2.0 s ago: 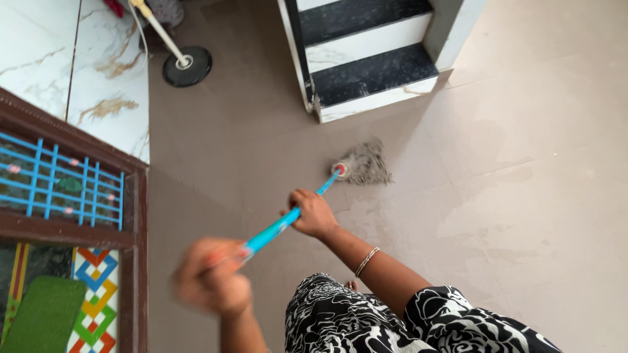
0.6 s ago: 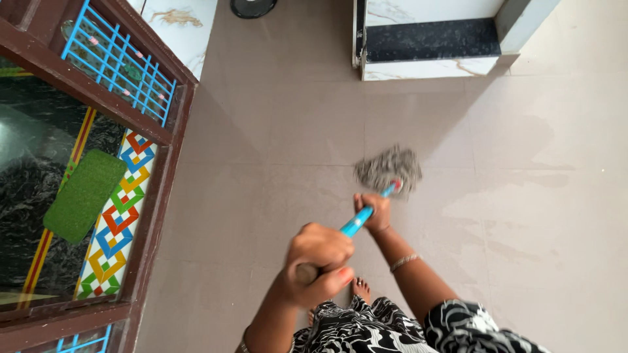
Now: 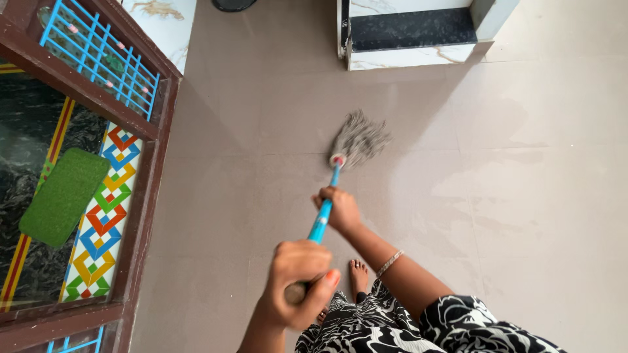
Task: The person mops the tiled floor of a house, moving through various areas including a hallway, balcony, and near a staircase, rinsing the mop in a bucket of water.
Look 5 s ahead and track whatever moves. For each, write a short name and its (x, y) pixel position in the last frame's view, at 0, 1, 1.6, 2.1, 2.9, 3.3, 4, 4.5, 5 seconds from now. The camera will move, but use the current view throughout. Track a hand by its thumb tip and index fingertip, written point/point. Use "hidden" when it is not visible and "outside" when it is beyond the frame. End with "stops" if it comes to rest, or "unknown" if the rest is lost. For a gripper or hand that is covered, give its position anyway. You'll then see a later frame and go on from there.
string mop with blue handle: (333, 183) (262, 149) (235, 185) (210, 210) (212, 173) (181, 246) (211, 159) (205, 164) (206, 198)
left hand: (331, 274)/(303, 285) (250, 199)/(246, 210) (169, 193)/(186, 201) (154, 249)/(139, 273) (174, 210)/(178, 221) (24, 304)/(59, 321) (211, 206)/(202, 222) (176, 200)/(174, 202) (192, 256)/(179, 273)
right hand: (314, 198)/(322, 200) (267, 175)/(270, 158) (224, 193)/(244, 200) (210, 215)/(231, 217) (209, 191)/(222, 192) (178, 254)/(201, 256) (222, 181)/(224, 176) (209, 189)/(224, 186) (214, 215)/(230, 215)

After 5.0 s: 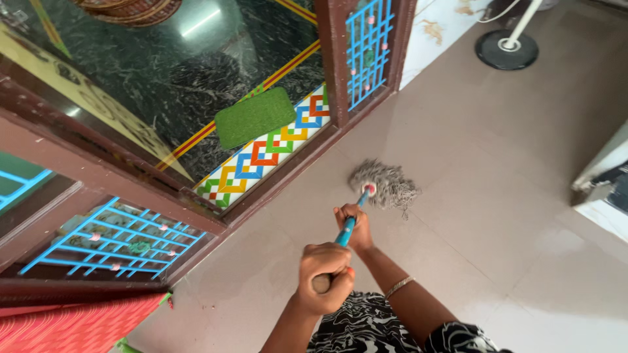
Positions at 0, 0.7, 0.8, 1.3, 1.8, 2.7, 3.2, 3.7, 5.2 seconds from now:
string mop with blue handle: (360, 204) (273, 250) (251, 268) outside outside outside outside outside outside
left hand: (345, 271)/(325, 278) outside outside outside outside outside outside outside outside
right hand: (335, 209)/(348, 220) (270, 267)/(272, 269) (251, 286)/(256, 288) outside outside outside outside outside outside

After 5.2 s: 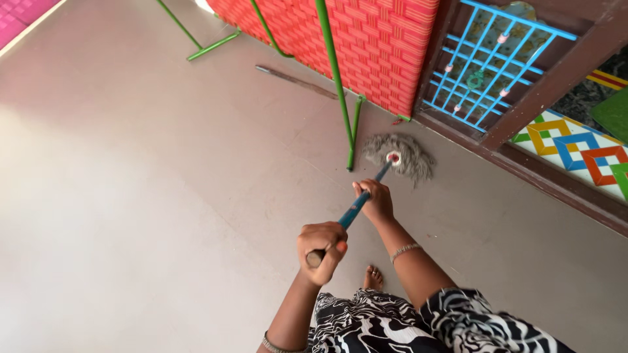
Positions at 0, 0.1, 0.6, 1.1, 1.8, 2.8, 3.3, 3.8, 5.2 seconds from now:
string mop with blue handle: (379, 177) (378, 169) (363, 167) (359, 185) (414, 156) (473, 199) (503, 190) (454, 216) outside
left hand: (343, 241)/(326, 255) (340, 227)/(328, 239) (272, 166)/(264, 188) (283, 152)/(260, 156) (351, 167)/(343, 171) (435, 173)/(413, 165) (443, 176)/(436, 175) (460, 68)/(427, 84) (515, 331)/(494, 311)
right hand: (353, 183)/(363, 193) (353, 182)/(363, 187) (334, 183)/(339, 185) (337, 181)/(346, 198) (383, 175)/(392, 178) (446, 200)/(447, 213) (461, 194)/(472, 203) (438, 190)/(440, 202) (508, 323)/(509, 340)

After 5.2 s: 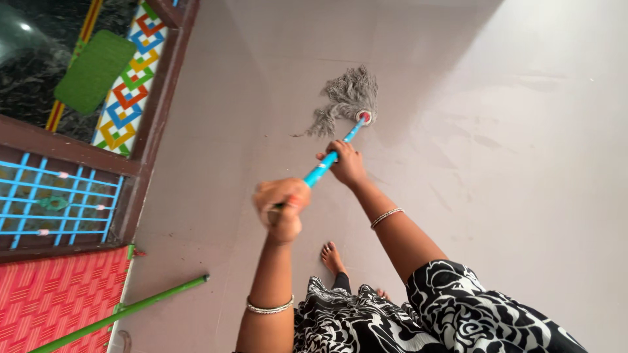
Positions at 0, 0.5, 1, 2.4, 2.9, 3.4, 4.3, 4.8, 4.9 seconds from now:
string mop with blue handle: (346, 140) (404, 213) (423, 196) (444, 205) (478, 146) (494, 138) (462, 218) (408, 114) (396, 107)
left hand: (298, 195)/(292, 205) (264, 165)/(279, 212) (435, 231)/(390, 241) (426, 204)/(395, 200) (448, 199)/(429, 192) (438, 150)/(416, 150) (393, 101)/(369, 129) (335, 114)/(331, 118) (361, 108)/(349, 123)
right hand: (319, 158)/(331, 155) (341, 206)/(352, 202) (377, 178)/(391, 198) (405, 179)/(414, 200) (436, 150)/(446, 157) (441, 136)/(448, 144) (413, 184)/(415, 196) (361, 132)/(370, 131) (357, 126)/(367, 129)

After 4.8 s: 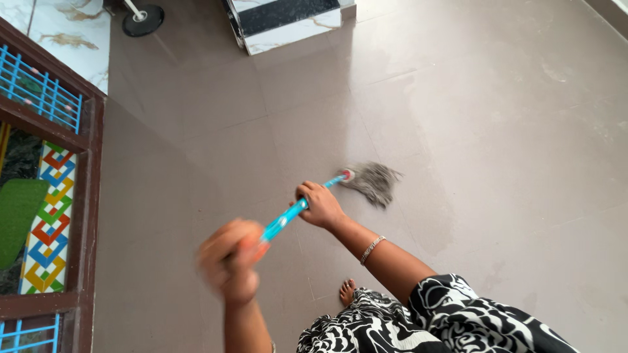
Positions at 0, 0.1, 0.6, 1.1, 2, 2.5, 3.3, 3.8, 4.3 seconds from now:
string mop with blue handle: (324, 186) (311, 182) (333, 195) (420, 230) (254, 247) (161, 339) (197, 270) (201, 271) (278, 228)
left hand: (252, 239)/(252, 242) (275, 220)/(272, 235) (214, 188)/(219, 219) (356, 220)/(338, 233) outside outside (258, 308)/(255, 332) outside outside
right hand: (294, 207)/(301, 202) (288, 203)/(299, 200) (291, 206)/(304, 213) (366, 227)/(378, 234) (252, 279)/(260, 274) outside/(198, 345) (227, 283)/(226, 276) (220, 305)/(227, 299) (265, 273)/(273, 272)

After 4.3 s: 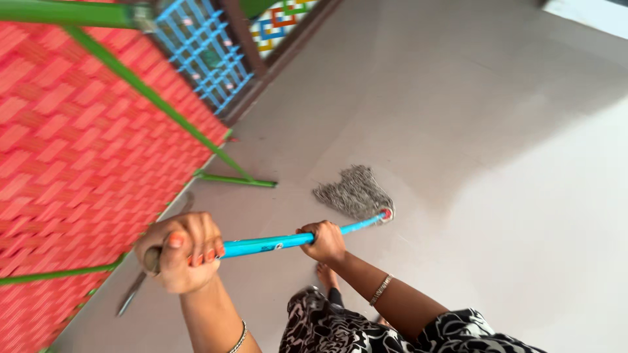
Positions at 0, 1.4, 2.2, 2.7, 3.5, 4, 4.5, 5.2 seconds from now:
string mop with blue handle: (342, 230) (361, 152) (374, 184) (519, 342) outside outside outside outside
left hand: (174, 236)/(183, 260) (311, 186)/(290, 191) (256, 162)/(256, 188) (491, 281)/(450, 278) outside outside outside outside
right hand: (299, 235)/(304, 240) (331, 169)/(337, 179) (338, 193)/(345, 199) (455, 288)/(457, 300) outside outside outside outside

